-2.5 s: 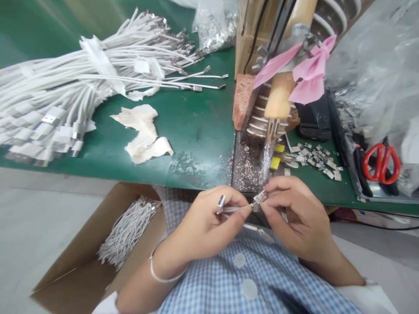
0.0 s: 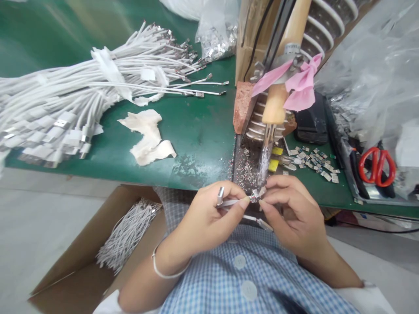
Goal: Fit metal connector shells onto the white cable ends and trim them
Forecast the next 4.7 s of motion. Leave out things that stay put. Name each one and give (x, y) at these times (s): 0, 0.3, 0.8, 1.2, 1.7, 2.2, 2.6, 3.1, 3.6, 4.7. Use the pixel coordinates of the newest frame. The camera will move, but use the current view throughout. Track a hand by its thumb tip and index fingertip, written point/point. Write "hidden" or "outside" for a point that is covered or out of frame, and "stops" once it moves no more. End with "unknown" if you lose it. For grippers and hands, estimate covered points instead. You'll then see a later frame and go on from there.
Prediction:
small bunch of white USB cables: (243, 207) (244, 222) (247, 233) (250, 231) (251, 236) (251, 232) (252, 230) (251, 229) (251, 232) (250, 232)
left hand: (245, 199)/(244, 208) (247, 218)/(246, 225) (256, 238)/(242, 245) (252, 224)/(252, 234) (255, 227)/(254, 242) (255, 219)/(254, 234) (251, 217)/(254, 227) (253, 213)/(252, 228) (254, 216)/(255, 231) (254, 217)/(252, 233)
right hand: (265, 204)/(264, 207) (273, 211)/(273, 215) (269, 221)/(274, 233) (271, 214)/(278, 228) (267, 216)/(275, 232) (266, 213)/(275, 228) (266, 211)/(274, 225) (276, 219)/(269, 215) (278, 226)/(259, 215) (291, 241)/(259, 214)

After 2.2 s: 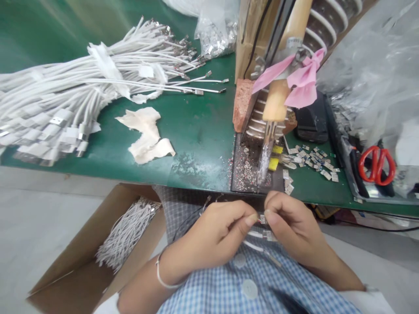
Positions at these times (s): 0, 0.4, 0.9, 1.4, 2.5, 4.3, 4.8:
small bunch of white USB cables: (251, 231) (251, 229) (251, 228) (250, 231) (250, 231) (242, 235) (240, 234)
red-handled scissors: (378, 162) (378, 162) (378, 162) (378, 162) (378, 162) (308, 246) (285, 248)
left hand: (255, 218)/(253, 232) (251, 215)/(254, 226) (253, 212)/(252, 226) (254, 215)/(254, 230) (254, 216)/(252, 232) (245, 214)/(246, 224) (244, 214)/(245, 222)
right hand: (266, 212)/(274, 227) (266, 210)/(274, 224) (276, 217)/(269, 214) (278, 225)/(259, 213) (291, 239)/(259, 213) (328, 284)/(284, 244) (279, 252)/(250, 252)

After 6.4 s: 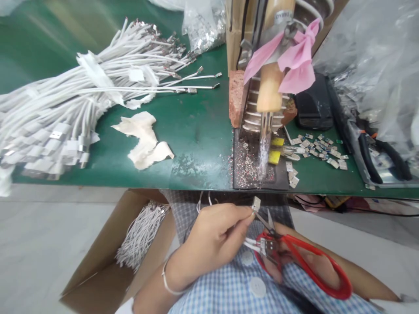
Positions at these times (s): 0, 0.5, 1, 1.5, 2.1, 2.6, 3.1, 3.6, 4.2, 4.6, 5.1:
small bunch of white USB cables: (245, 237) (244, 238) (246, 238) (248, 235) (249, 240) (249, 244) (249, 241) (248, 237) (247, 227) (247, 218) (248, 211)
red-handled scissors: (293, 251) (345, 195) (396, 140) stops
left hand: (248, 220)/(255, 219) (246, 220)/(249, 230) (250, 215)/(251, 229) (251, 213)/(252, 223) (255, 219)/(258, 229) (255, 225)/(255, 235) (255, 223)/(257, 233) (252, 216)/(254, 233) (254, 206)/(252, 222) (252, 197)/(252, 212) (252, 190)/(254, 203)

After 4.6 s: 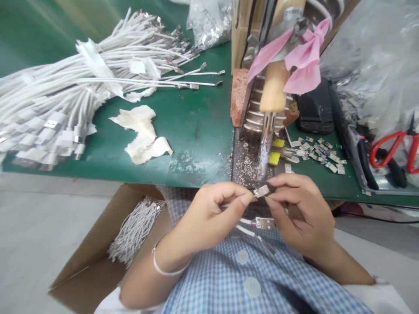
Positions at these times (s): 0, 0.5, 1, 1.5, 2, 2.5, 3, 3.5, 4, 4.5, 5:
left hand: (249, 197)/(249, 212) (249, 190)/(251, 203) (253, 192)/(251, 207) (253, 192)/(251, 208) (251, 192)/(251, 207) (250, 191)/(250, 210) (249, 191)/(250, 209) (250, 192)/(251, 208) (248, 196)/(246, 217) (250, 198)/(250, 210) (250, 192)/(243, 202)

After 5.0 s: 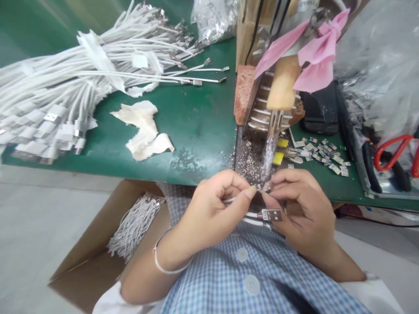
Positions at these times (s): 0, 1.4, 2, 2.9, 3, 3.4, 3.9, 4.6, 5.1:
small bunch of white USB cables: (247, 211) (250, 215) (249, 214) (250, 215) (250, 215) (250, 215) (250, 216) (249, 221) (247, 224)
left hand: (253, 192)/(246, 202) (253, 191)/(249, 204) (253, 192)/(248, 205) (253, 195)/(251, 204) (253, 194)/(250, 204) (253, 194)/(250, 203) (253, 195)/(249, 207) (253, 200)/(248, 211) (251, 203)/(247, 213)
right hand: (267, 197)/(270, 203) (266, 197)/(268, 203) (265, 196)/(268, 202) (264, 195)/(271, 201) (265, 195)/(271, 201) (266, 196)/(271, 203) (266, 197)/(271, 204) (269, 204)/(271, 211) (272, 210)/(272, 216)

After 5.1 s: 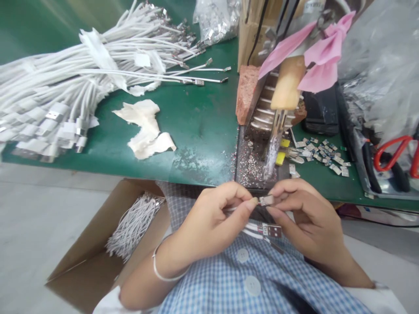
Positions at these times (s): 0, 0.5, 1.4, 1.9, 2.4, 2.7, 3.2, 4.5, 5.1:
small bunch of white USB cables: (249, 223) (249, 228) (216, 224) (213, 218) (219, 219) (218, 220) (222, 220) (224, 217) (225, 217)
red-handled scissors: (403, 152) (403, 152) (406, 156) (354, 180) (287, 211) (237, 235) (234, 233) (234, 231) (229, 234)
left hand: (253, 202)/(249, 212) (254, 206)/(250, 216) (218, 210)/(218, 217) (214, 204)/(218, 210) (219, 207)/(222, 211) (217, 206)/(220, 211) (221, 208)/(225, 213) (221, 207)/(226, 211) (220, 208)/(226, 204)
right hand: (274, 209)/(274, 215) (273, 211)/(275, 217) (387, 148)/(407, 153) unknown

